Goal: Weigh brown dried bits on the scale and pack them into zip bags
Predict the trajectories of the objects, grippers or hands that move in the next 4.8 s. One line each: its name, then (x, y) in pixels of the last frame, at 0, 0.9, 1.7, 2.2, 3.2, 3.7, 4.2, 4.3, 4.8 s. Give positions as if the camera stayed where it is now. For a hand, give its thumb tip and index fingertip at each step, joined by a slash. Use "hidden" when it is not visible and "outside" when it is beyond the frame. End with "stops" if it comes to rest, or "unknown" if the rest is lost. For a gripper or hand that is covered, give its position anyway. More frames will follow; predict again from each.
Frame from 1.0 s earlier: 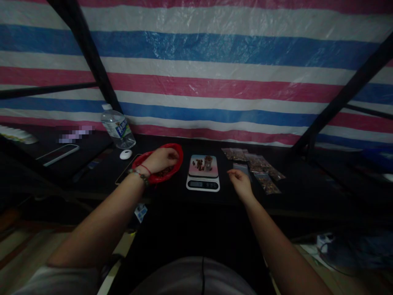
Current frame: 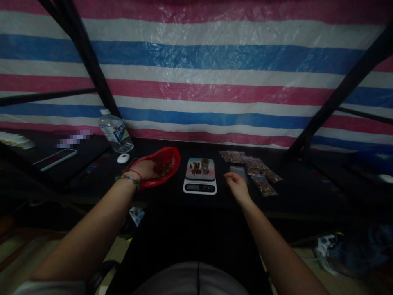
small clear zip bag: (238, 171) (238, 170) (222, 169) (200, 182) (196, 191) (195, 194) (197, 192) (196, 191) (200, 190)
left hand: (158, 175)/(157, 173) (162, 165)/(161, 167) (189, 179)/(187, 162) (192, 184)/(190, 187) (196, 188)/(197, 192) (196, 189)/(198, 193) (196, 191)/(197, 197) (196, 191)/(197, 198) (194, 194)/(192, 202)
right hand: (227, 177)/(223, 176) (231, 178)/(230, 171) (232, 163)/(230, 167) (210, 169)/(207, 172) (197, 189)/(193, 186) (194, 193)/(191, 185) (200, 191)/(196, 193) (200, 192)/(197, 195) (205, 188)/(204, 191)

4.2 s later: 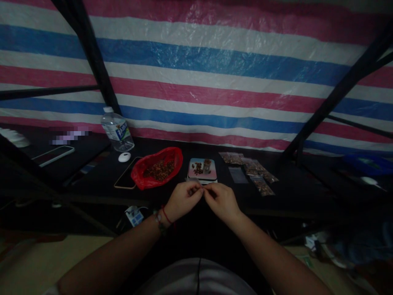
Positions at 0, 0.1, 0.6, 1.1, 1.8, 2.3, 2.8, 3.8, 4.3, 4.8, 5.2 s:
small clear zip bag: (203, 191) (202, 190) (205, 189) (203, 190) (196, 184) (190, 180) (193, 182) (196, 187) (193, 186) (184, 175) (184, 177)
small clear plastic cup: (207, 166) (207, 166) (207, 166) (207, 166) (207, 166) (208, 165) (206, 174) (204, 184) (209, 184) (228, 171) (227, 171)
left hand: (202, 190)/(203, 195) (202, 190)/(202, 197) (200, 193)/(197, 201) (200, 193)/(197, 201) (200, 196)/(199, 176) (196, 188)/(191, 174) (199, 189)/(195, 173) (204, 194)/(203, 178) (199, 190)/(199, 174) (190, 178)/(186, 166) (191, 180)/(187, 170)
right hand: (205, 190)/(202, 192) (205, 191)/(203, 193) (210, 187)/(209, 191) (207, 196)/(199, 195) (213, 176)/(211, 171) (206, 165)/(208, 160) (202, 181)/(202, 170) (204, 189)/(196, 175) (210, 188)/(202, 171) (226, 173)/(227, 163) (210, 171)/(209, 171)

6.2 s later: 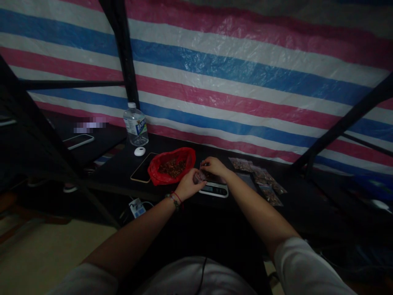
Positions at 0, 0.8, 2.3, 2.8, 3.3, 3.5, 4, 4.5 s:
left hand: (206, 183)/(202, 176) (205, 183)/(203, 176) (205, 177)/(200, 170) (203, 176)/(199, 166) (203, 175)/(199, 170) stops
right hand: (203, 167)/(201, 166) (207, 171)/(205, 171) (205, 167)/(200, 166) (199, 172)/(192, 169) (210, 166)/(205, 167) (211, 199)/(207, 202) (200, 250)/(202, 244) (215, 226)/(210, 231)

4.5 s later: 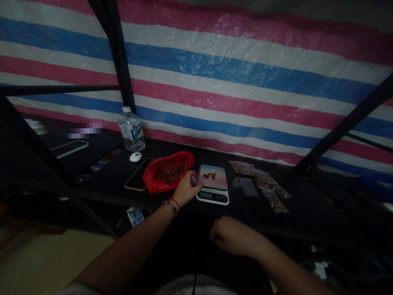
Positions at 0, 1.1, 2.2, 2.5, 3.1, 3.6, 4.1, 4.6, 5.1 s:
right hand: (215, 239)/(210, 244) (210, 179)/(209, 175) (211, 173)/(206, 173) (204, 175)/(200, 175) (212, 166)/(206, 165) (210, 175)/(207, 174) (208, 173)/(207, 175) (202, 178)/(200, 178) (198, 181)/(193, 181)

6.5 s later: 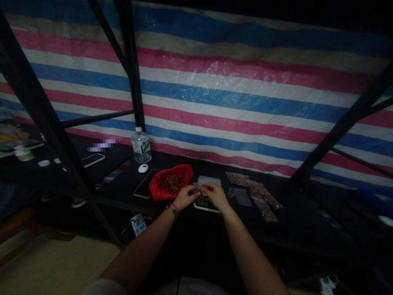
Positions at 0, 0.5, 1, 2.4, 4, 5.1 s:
red plastic bag of dried bits: (171, 182) (171, 182) (173, 178) (186, 163) (186, 163) (193, 164)
small clear zip bag: (199, 190) (203, 185) (212, 166) (213, 165) (232, 160) (228, 158)
small clear plastic cup: (232, 193) (232, 193) (232, 193) (232, 193) (232, 193) (213, 168)
left hand: (200, 194)/(200, 190) (198, 191)/(200, 189) (177, 195)/(177, 187) (209, 170)/(208, 172) (200, 161)/(201, 163) (191, 163)/(191, 162)
right hand: (202, 189)/(201, 188) (202, 187)/(202, 187) (213, 168)/(213, 169) (214, 170)/(214, 172) (239, 160)/(237, 162) (215, 170)/(214, 165)

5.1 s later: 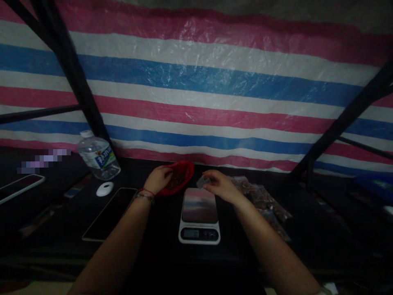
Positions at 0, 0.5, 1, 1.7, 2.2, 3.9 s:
red plastic bag of dried bits: (176, 177) (173, 171) (189, 174) (190, 174) (188, 176) (186, 177)
small clear plastic cup: (203, 181) (185, 166) (203, 169) hidden hidden hidden
left hand: (174, 174)/(175, 171) (161, 177)/(164, 175) (180, 181)/(183, 174) (196, 181)/(191, 180) (189, 181)/(189, 180) (188, 184)/(187, 182)
right hand: (206, 185)/(204, 176) (184, 165)/(184, 168) (201, 171)/(203, 170) (198, 175)/(197, 174) (194, 176)/(191, 173) (191, 183)/(190, 184)

